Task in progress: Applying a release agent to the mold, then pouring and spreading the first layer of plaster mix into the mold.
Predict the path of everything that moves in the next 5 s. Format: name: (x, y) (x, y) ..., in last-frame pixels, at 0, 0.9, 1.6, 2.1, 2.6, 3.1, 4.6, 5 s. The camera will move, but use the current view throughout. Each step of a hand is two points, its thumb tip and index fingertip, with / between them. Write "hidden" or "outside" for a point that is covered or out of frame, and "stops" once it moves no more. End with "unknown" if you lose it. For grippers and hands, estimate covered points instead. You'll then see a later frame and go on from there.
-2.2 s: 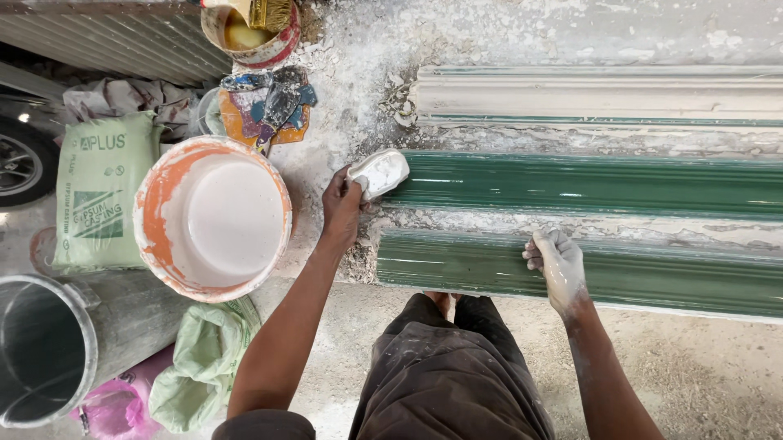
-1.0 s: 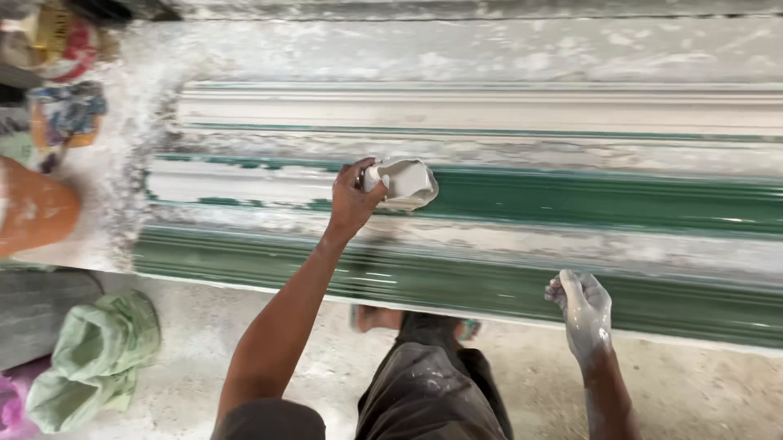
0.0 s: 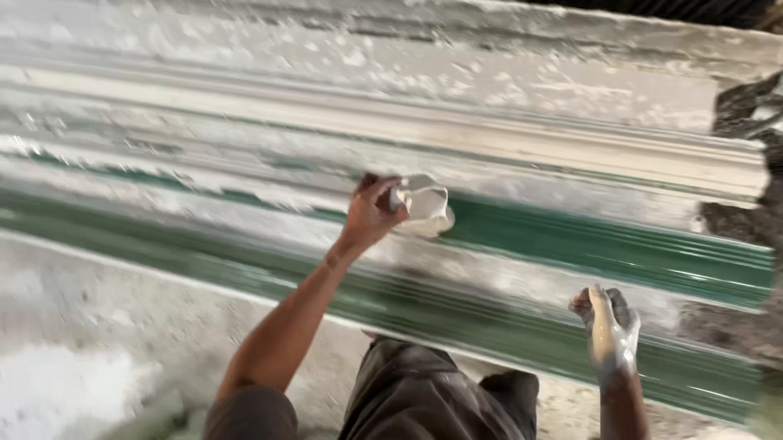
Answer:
small white plaster-coated plastic scoop: (421, 204) (707, 258) (474, 272) (216, 259) (10, 207) outside (70, 201) (235, 240)
left hand: (404, 214)/(403, 188) (687, 269)/(681, 245) (465, 290)/(453, 268) (200, 279)/(208, 264) outside/(8, 216) outside (79, 222)/(59, 201) (237, 269)/(228, 254)
right hand: (596, 294)/(592, 306) (736, 280)/(709, 277) (683, 251)/(685, 259) (396, 226)/(384, 225) (176, 188)/(169, 190) (62, 187)/(60, 187) (253, 265)/(254, 258) (372, 291)/(370, 284)

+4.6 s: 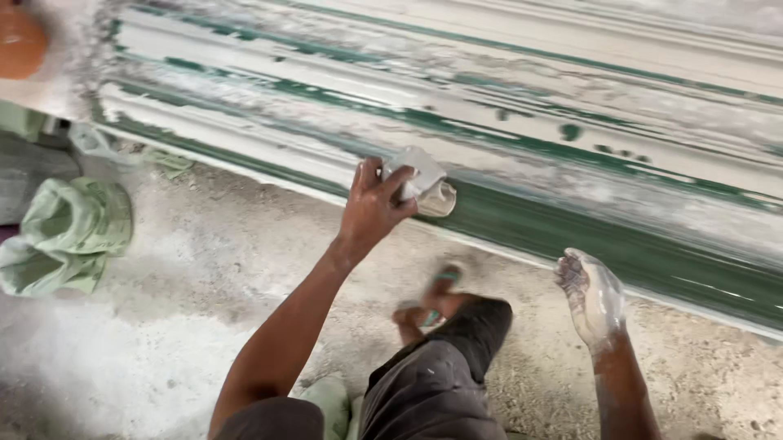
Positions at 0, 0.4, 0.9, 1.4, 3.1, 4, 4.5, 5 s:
small white plaster-coated plastic scoop: (416, 175) (651, 240) outside outside (524, 214) (134, 70) (106, 38) (105, 36)
left hand: (413, 200)/(412, 173) (655, 277)/(678, 261) outside outside (552, 250)/(518, 240) (118, 79)/(129, 103) (113, 45)/(98, 62) (200, 39)/(174, 42)
right hand: (584, 265)/(572, 255) (763, 311)/(743, 300) outside outside outside (231, 32)/(250, 54) outside (199, 54)/(188, 42)

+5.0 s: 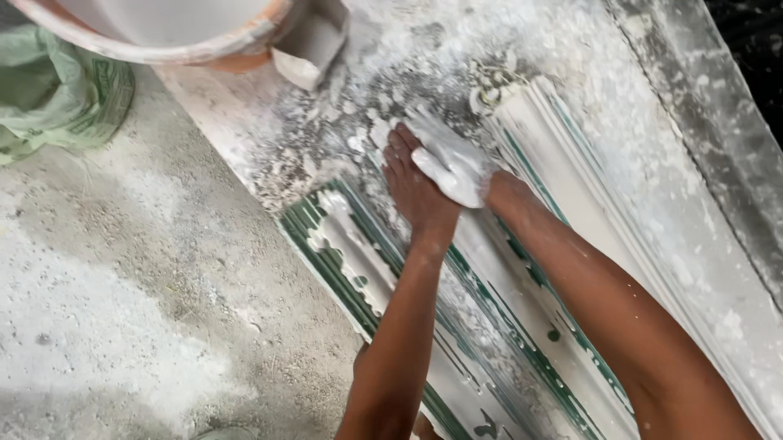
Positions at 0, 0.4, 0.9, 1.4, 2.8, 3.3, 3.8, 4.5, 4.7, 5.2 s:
left hand: (438, 173)/(400, 140) (538, 295)/(494, 264) outside outside outside outside outside (397, 419)/(395, 393) (348, 372)/(349, 339) (306, 278)/(268, 264)
right hand: (410, 163)/(403, 130) (518, 268)/(510, 233) outside outside outside outside outside (518, 321)/(523, 342) (459, 243)/(442, 265) (393, 139)/(373, 157)

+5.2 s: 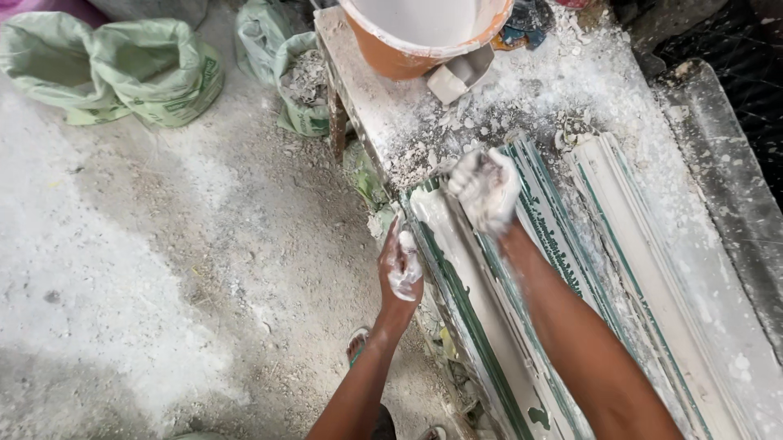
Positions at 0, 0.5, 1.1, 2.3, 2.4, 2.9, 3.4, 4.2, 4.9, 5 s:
left hand: (409, 248)/(391, 223) (447, 218)/(426, 175) (554, 434)/(527, 395) outside outside outside outside outside outside outside
right hand: (495, 155)/(475, 166) (432, 208)/(430, 178) (521, 419)/(512, 377) outside outside outside outside outside outside outside

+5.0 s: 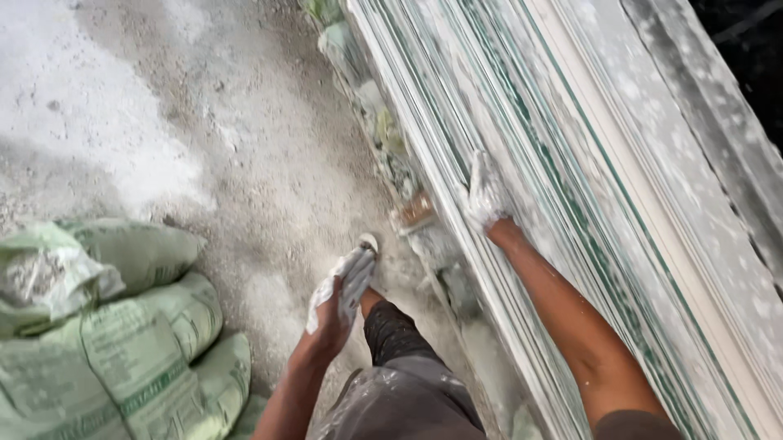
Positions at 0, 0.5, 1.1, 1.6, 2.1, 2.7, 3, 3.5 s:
left hand: (336, 264)/(355, 250) (254, 73)/(277, 73) outside outside outside outside outside outside
right hand: (473, 217)/(486, 214) (384, 18)/outside outside outside outside outside outside outside

